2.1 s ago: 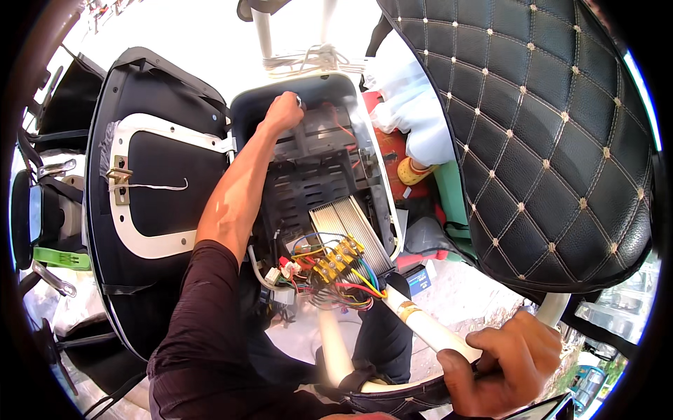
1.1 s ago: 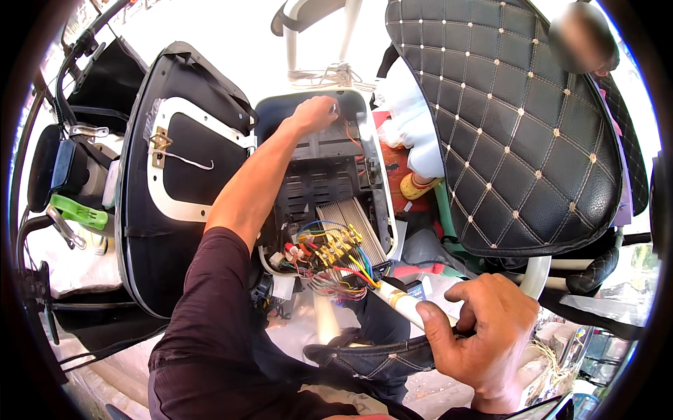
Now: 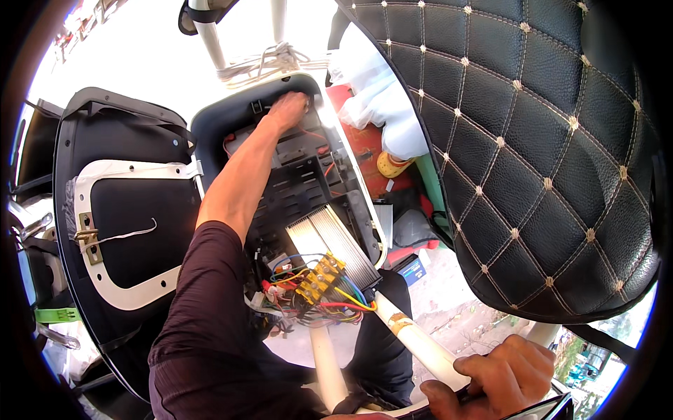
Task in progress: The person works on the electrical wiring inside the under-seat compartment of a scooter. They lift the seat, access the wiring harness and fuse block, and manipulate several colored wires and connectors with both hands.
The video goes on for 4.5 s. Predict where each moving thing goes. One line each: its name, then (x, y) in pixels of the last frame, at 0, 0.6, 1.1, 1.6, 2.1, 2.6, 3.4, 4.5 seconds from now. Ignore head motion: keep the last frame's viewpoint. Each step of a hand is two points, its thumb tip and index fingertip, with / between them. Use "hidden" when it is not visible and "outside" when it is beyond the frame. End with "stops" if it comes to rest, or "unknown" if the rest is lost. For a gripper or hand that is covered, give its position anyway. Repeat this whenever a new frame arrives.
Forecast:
small metal hand tool: (307, 105) (308, 105) (308, 107) (306, 108) (310, 104) (286, 181) (259, 316) hidden
left hand: (304, 107)/(303, 106) (303, 110)/(303, 103) (303, 108)/(307, 107) (303, 108)/(304, 104) (305, 110)/(309, 107) (300, 89)/(294, 86) (263, 318)/(261, 311) (233, 390)/(230, 376)
right hand: (431, 374)/(469, 366) (432, 375)/(469, 367) (435, 377)/(468, 368) (439, 375)/(468, 368) (431, 376)/(464, 368) (450, 344)/(476, 350) (437, 330)/(471, 291) (431, 296)/(470, 241)

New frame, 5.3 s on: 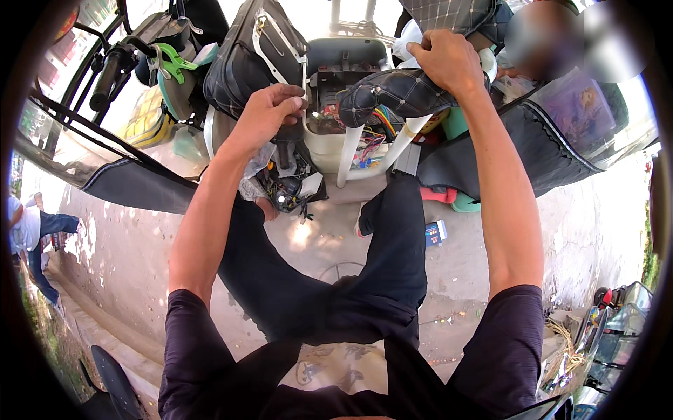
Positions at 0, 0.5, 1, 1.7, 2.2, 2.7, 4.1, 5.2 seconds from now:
left hand: (298, 99)/(304, 95) (300, 102)/(307, 101) (297, 110)/(304, 109) (313, 97)/(318, 96) (334, 102)/(334, 100) (338, 112)/(340, 108) (334, 119)/(328, 105) (338, 114)/(339, 113)
right hand: (416, 47)/(428, 50) (409, 55)/(429, 61) (407, 47)/(424, 53) (448, 140)/(446, 136) (386, 105)/(392, 115) (381, 121)/(380, 118) (377, 100)/(377, 98) (377, 116)/(378, 111)

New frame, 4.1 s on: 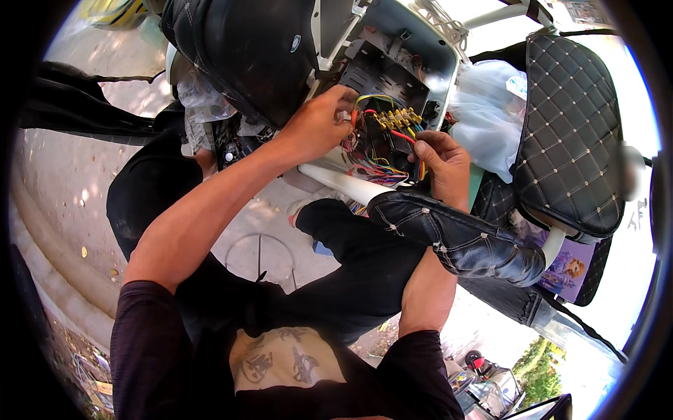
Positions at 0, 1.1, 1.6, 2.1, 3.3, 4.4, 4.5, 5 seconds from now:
finned controller with yellow terminal block: (399, 119) (395, 138) (402, 135) (404, 137) (397, 139) stops
wire bundle with red and white connectors: (354, 131) (351, 143) (361, 154) (358, 144) (351, 132) (356, 129) stops
left hand: (349, 124)/(353, 97) (360, 124)/(360, 117) (374, 121)/(375, 113) (365, 121)/(361, 115) (358, 105)/(361, 103) (358, 102)/(353, 100) (358, 101)/(354, 98) (367, 103)/(365, 94)
right hand: (418, 144)/(417, 137) (402, 157)/(403, 141) (398, 153)/(398, 136) stops

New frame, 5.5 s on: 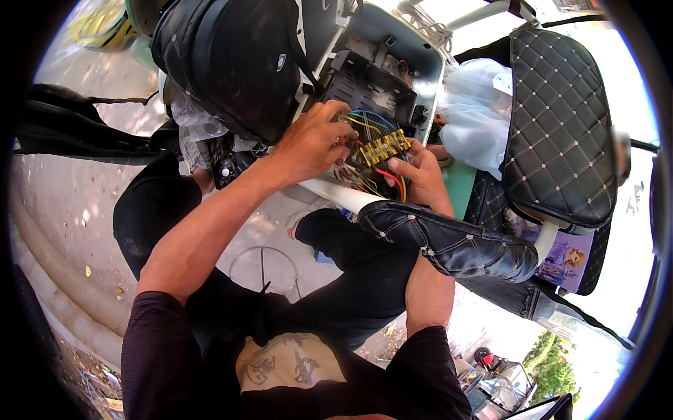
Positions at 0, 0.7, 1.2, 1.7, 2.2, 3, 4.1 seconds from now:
left hand: (343, 149)/(355, 135) (353, 138)/(354, 134) (351, 142)/(353, 140) (350, 141)/(347, 134) (342, 148)/(352, 142) (325, 147)/(328, 128) (326, 161)/(328, 140)
right hand: (390, 161)/(390, 141) (389, 166)/(391, 142) (385, 167)/(387, 141) (383, 170)/(384, 143) (386, 165)/(385, 142) (402, 152)/(398, 142) (400, 161)/(402, 141)

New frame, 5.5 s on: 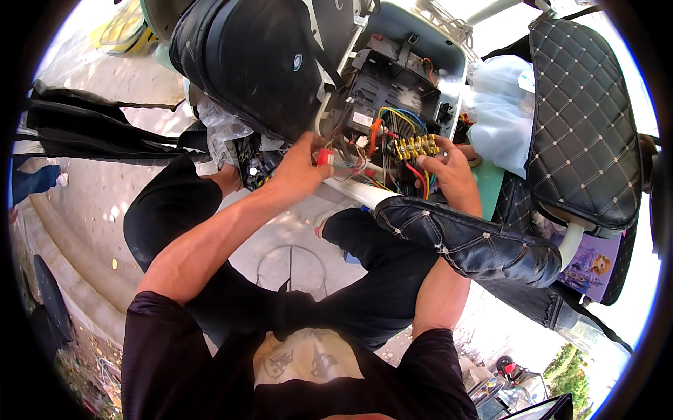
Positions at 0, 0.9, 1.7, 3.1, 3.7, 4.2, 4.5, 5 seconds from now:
finned controller with yellow terminal block: (415, 147) (414, 146) (409, 141) (408, 125) (406, 127) (405, 129) stops
wire bundle with red and white connectors: (343, 159) (339, 153) (349, 148) (357, 135) (353, 135) stops
left hand: (330, 169)/(323, 146) (326, 164)/(323, 138) (329, 143)/(329, 118) (368, 165)/(373, 166) (359, 164)/(362, 154) (353, 165)/(357, 160) (350, 165)/(354, 159) (350, 169)/(350, 162)
right hand: (422, 160)/(428, 141) (419, 160)/(426, 139) (419, 161)/(428, 130) (427, 146)/(432, 118) (423, 149)/(429, 120) (421, 152)/(427, 121) stops

